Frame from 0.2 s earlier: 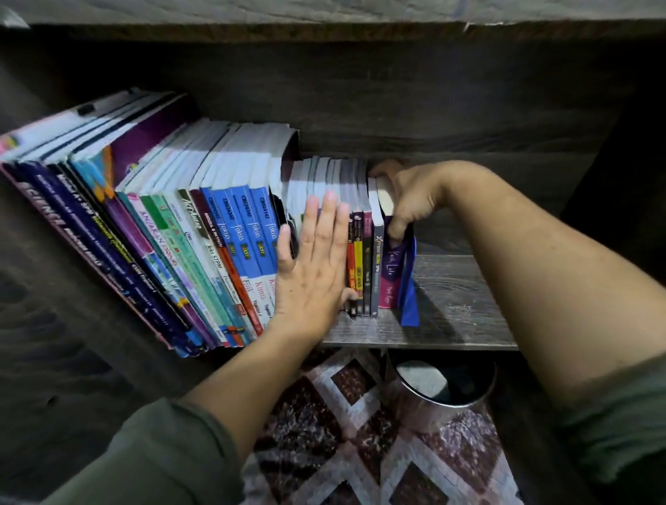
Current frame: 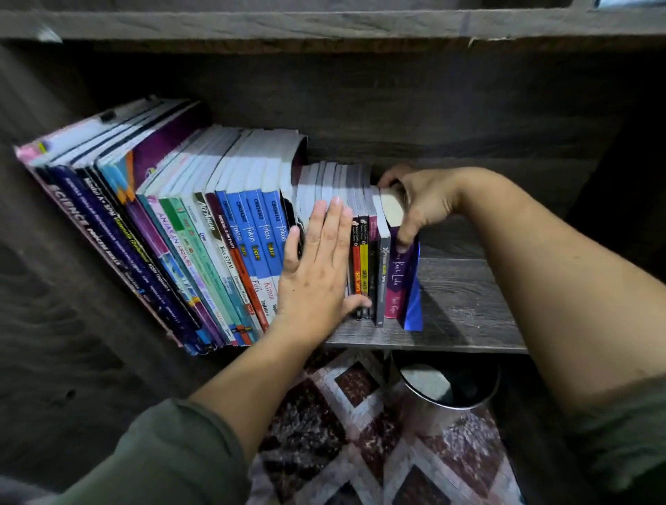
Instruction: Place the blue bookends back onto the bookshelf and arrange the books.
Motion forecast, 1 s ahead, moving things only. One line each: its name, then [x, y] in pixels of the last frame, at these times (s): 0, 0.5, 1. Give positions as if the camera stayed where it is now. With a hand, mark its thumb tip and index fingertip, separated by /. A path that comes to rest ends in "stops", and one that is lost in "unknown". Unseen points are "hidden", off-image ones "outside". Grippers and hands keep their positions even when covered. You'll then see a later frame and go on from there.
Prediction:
left hand: [375, 295]/[334, 207] [390, 291]/[339, 196] [339, 295]/[271, 192]
right hand: [399, 249]/[382, 188] [401, 259]/[376, 178] [369, 269]/[365, 186]

